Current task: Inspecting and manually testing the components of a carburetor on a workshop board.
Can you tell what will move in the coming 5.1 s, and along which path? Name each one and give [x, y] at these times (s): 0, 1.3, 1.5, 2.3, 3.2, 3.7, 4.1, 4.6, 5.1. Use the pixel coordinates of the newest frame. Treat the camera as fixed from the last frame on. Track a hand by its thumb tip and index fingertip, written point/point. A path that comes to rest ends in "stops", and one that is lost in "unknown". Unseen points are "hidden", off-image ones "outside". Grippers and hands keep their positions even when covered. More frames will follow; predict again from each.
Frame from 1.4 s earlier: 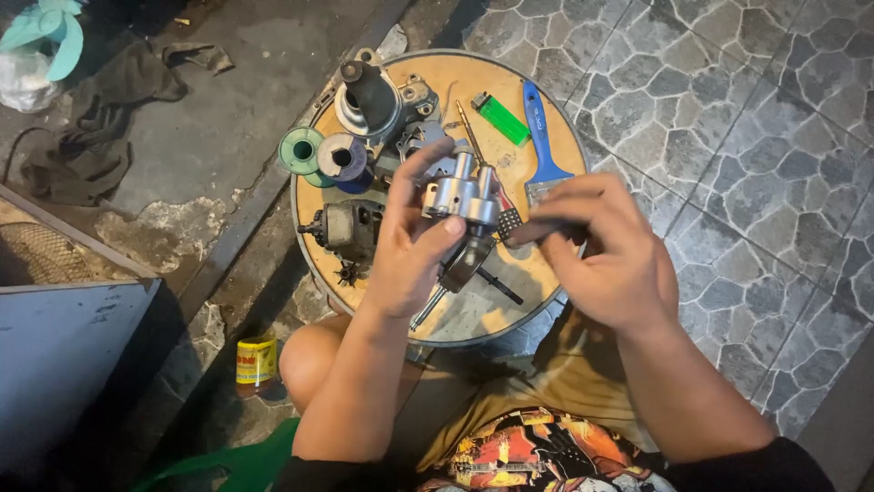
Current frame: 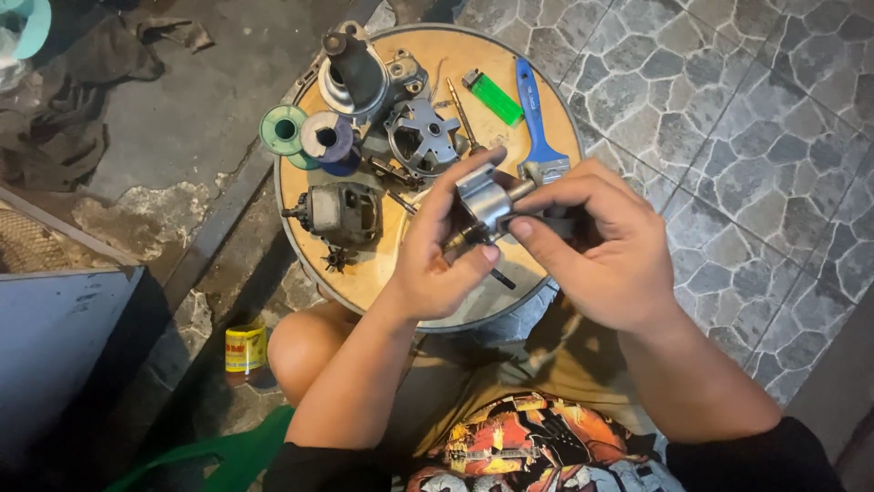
silver metal housing with knob: [485, 201] [476, 191] [484, 195] [512, 211] [497, 205] [507, 214] [499, 207] [494, 206] [484, 192]
dark sandpaper strip: [530, 215] [575, 183] [534, 195] [540, 170] [534, 170] [544, 171] [542, 203] [529, 197] [537, 195]
left hand: [496, 247]/[493, 157] [490, 219]/[486, 150] [498, 217]/[490, 152] [536, 246]/[509, 173] [514, 236]/[495, 168] [528, 250]/[513, 175] [517, 239]/[502, 169] [508, 235]/[496, 170] [490, 215]/[470, 153]
right hand: [515, 222]/[528, 203] [569, 186]/[590, 174] [531, 197]/[559, 194] [536, 174]/[576, 95] [527, 188]/[569, 97] [524, 188]/[559, 83] [530, 219]/[554, 121] [516, 213]/[546, 113] [523, 207]/[532, 169]

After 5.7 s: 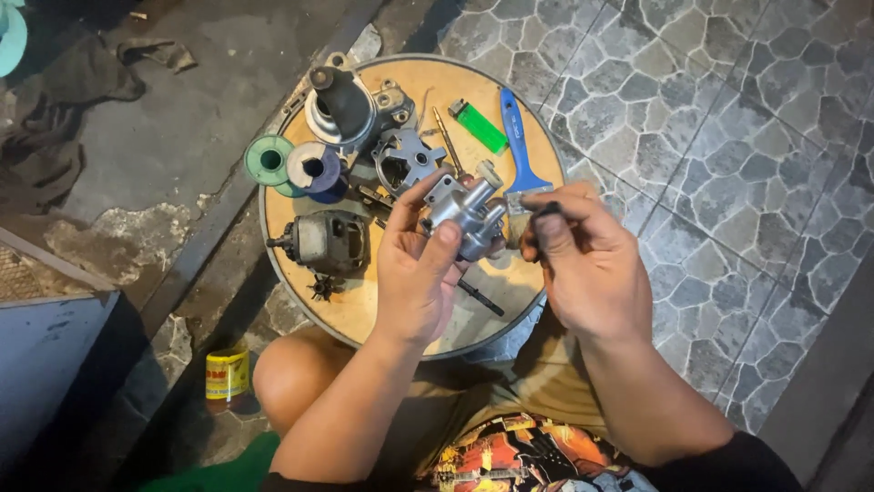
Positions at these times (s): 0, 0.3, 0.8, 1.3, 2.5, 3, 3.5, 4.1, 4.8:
silver metal housing with knob: [462, 219] [460, 220] [473, 226] [462, 235] [476, 235] [479, 234] [474, 236] stops
dark sandpaper strip: [546, 215] [516, 224] [525, 226] [509, 240] [503, 226] [506, 232] [503, 234] [506, 227] [504, 238]
left hand: [455, 226]/[446, 175] [450, 233]/[435, 184] [477, 246]/[453, 186] [463, 252]/[445, 193] [491, 256]/[473, 195] [496, 259]/[475, 197] [488, 261]/[469, 197] [497, 267]/[476, 203] [492, 268]/[477, 203]
right hand: [548, 211]/[533, 201] [518, 228]/[526, 218] [500, 240]/[529, 195] [497, 244]/[525, 174] [506, 237]/[540, 163] [521, 247]/[547, 173] [517, 248]/[541, 176] [508, 242]/[541, 163] [519, 252]/[533, 185]

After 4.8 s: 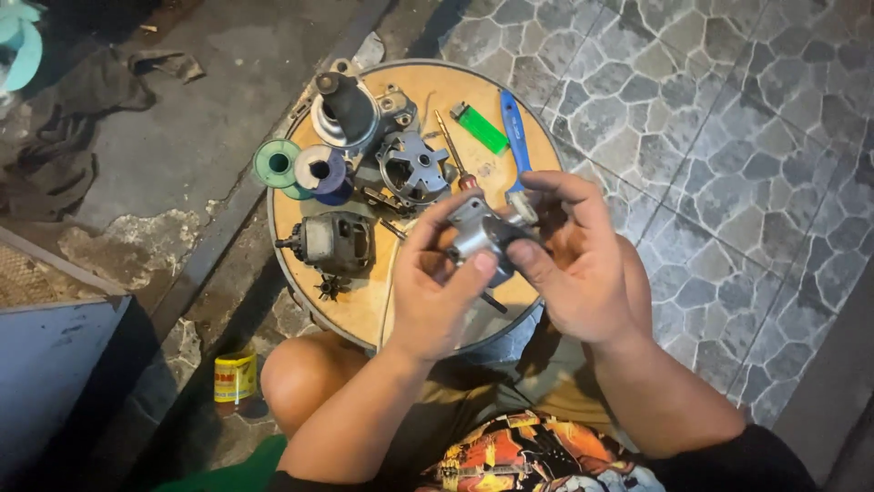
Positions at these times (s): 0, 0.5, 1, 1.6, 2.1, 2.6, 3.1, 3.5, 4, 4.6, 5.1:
silver metal housing with knob: [477, 236] [465, 233] [472, 237] [477, 240] [468, 240] [469, 241] [476, 243] [488, 250] [458, 223] [472, 235] [480, 238]
dark sandpaper strip: [504, 232] [501, 235] [504, 233] [511, 235] [510, 241] [512, 240] [516, 242] [517, 220] [534, 206] [517, 234] [504, 229]
left hand: [492, 261]/[477, 200] [481, 259]/[456, 200] [490, 261]/[467, 200] [493, 267]/[475, 205] [485, 271]/[462, 206] [484, 270]/[462, 205] [488, 270]/[468, 207] [509, 280]/[487, 215] [448, 233]/[430, 177] [452, 233]/[464, 192] [467, 242]/[469, 200]
right hand: [518, 246]/[531, 181] [505, 242]/[522, 179] [507, 241]/[526, 172] [514, 246]/[527, 176] [506, 251]/[518, 181] [508, 252]/[521, 185] [512, 254]/[522, 183] [516, 246]/[533, 170] [535, 220]/[544, 198] [500, 239]/[521, 217] [498, 242]/[526, 198]

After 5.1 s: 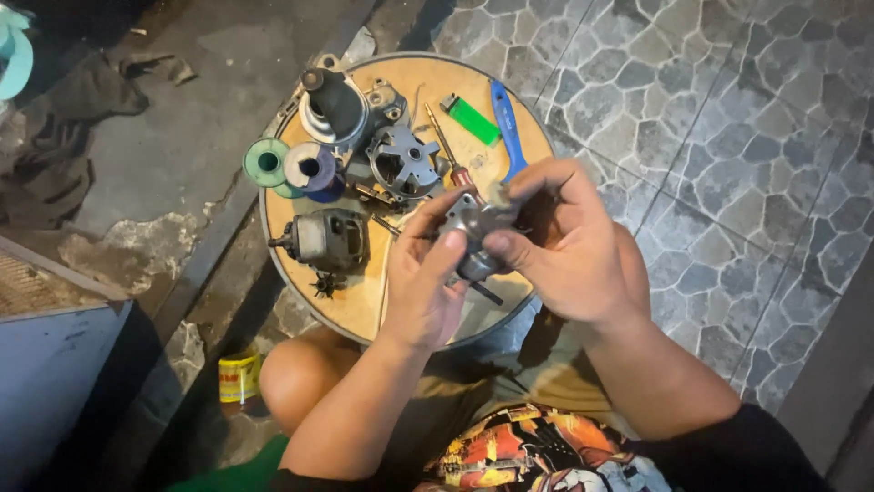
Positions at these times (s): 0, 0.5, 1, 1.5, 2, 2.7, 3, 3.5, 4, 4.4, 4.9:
silver metal housing with knob: [474, 232] [479, 265] [489, 307] [491, 326] [487, 328] [480, 327] [481, 328] [452, 293] [450, 292] [473, 310] [467, 314]
dark sandpaper strip: [497, 223] [514, 266] [534, 307] [536, 320] [539, 318] [535, 308] [540, 297] [524, 278] [526, 295] [466, 280] [485, 285]
left hand: [460, 236]/[462, 195] [459, 264]/[467, 227] [469, 299]/[485, 270] [468, 313]/[490, 284] [468, 316]/[493, 293] [460, 310]/[490, 288] [462, 314]/[491, 286] [457, 309]/[418, 257] [487, 306]/[425, 264] [502, 323]/[447, 288] [496, 330]/[440, 295]
right hand: [491, 236]/[518, 191] [480, 291]/[490, 193] [503, 345]/[497, 224] [508, 363]/[493, 237] [507, 370]/[490, 249] [501, 352]/[486, 238] [511, 333]/[498, 219] [539, 259]/[534, 230] [552, 320]/[546, 229] [474, 286]/[490, 235] [477, 295]/[491, 247]

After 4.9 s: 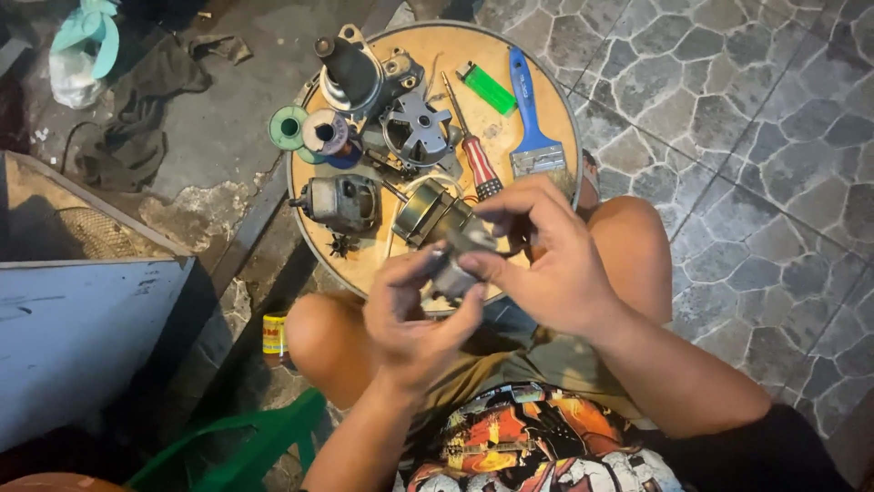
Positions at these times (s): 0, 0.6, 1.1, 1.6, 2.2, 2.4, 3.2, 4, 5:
silver metal housing with knob: [456, 272] [452, 280] [458, 281] [455, 282] [441, 289] [447, 281] [428, 256] [441, 261] [456, 269]
dark sandpaper strip: [472, 243] [472, 251] [458, 255] [459, 259] [536, 239] [534, 246] [442, 228] [447, 233] [447, 239]
left hand: [485, 290]/[431, 251] [473, 298]/[421, 250] [484, 296]/[426, 254] [481, 302]/[423, 258] [465, 314]/[412, 268] [465, 299]/[427, 254] [463, 268]/[400, 236] [466, 275]/[404, 247] [486, 285]/[426, 256]
right hand: [464, 253]/[481, 207] [480, 251]/[496, 201] [471, 260]/[481, 190] [472, 255]/[494, 180] [559, 216]/[558, 198] [571, 211]/[551, 211] [456, 238]/[471, 236] [464, 230]/[485, 231] [449, 232]/[469, 185]

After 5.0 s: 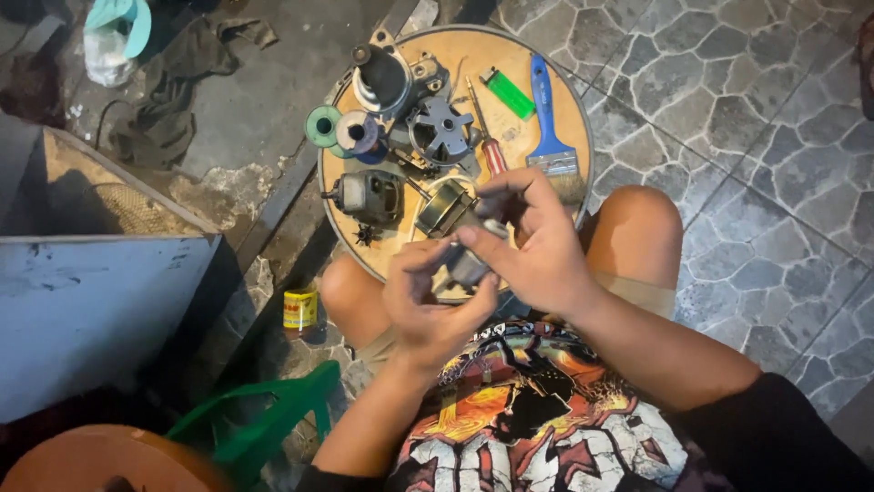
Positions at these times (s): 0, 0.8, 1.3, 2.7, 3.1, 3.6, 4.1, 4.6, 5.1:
silver metal housing with knob: [468, 264] [450, 268] [450, 268] [452, 255] [443, 247] [434, 245] [443, 254] [451, 259] [445, 249]
dark sandpaper strip: [462, 238] [448, 225] [448, 219] [443, 219] [446, 209] [440, 211] [445, 220] [440, 212] [441, 206]
left hand: [494, 278]/[442, 251] [475, 280]/[420, 250] [476, 282]/[421, 247] [482, 273]/[425, 240] [472, 267]/[423, 233] [464, 262]/[416, 231] [474, 268]/[417, 235] [486, 275]/[429, 241] [473, 270]/[424, 237]
right hand: [463, 232]/[483, 190] [453, 242]/[468, 193] [446, 237]/[462, 185] [458, 235]/[472, 178] [459, 233]/[468, 184] [457, 234]/[470, 179] [456, 233]/[469, 175] stops

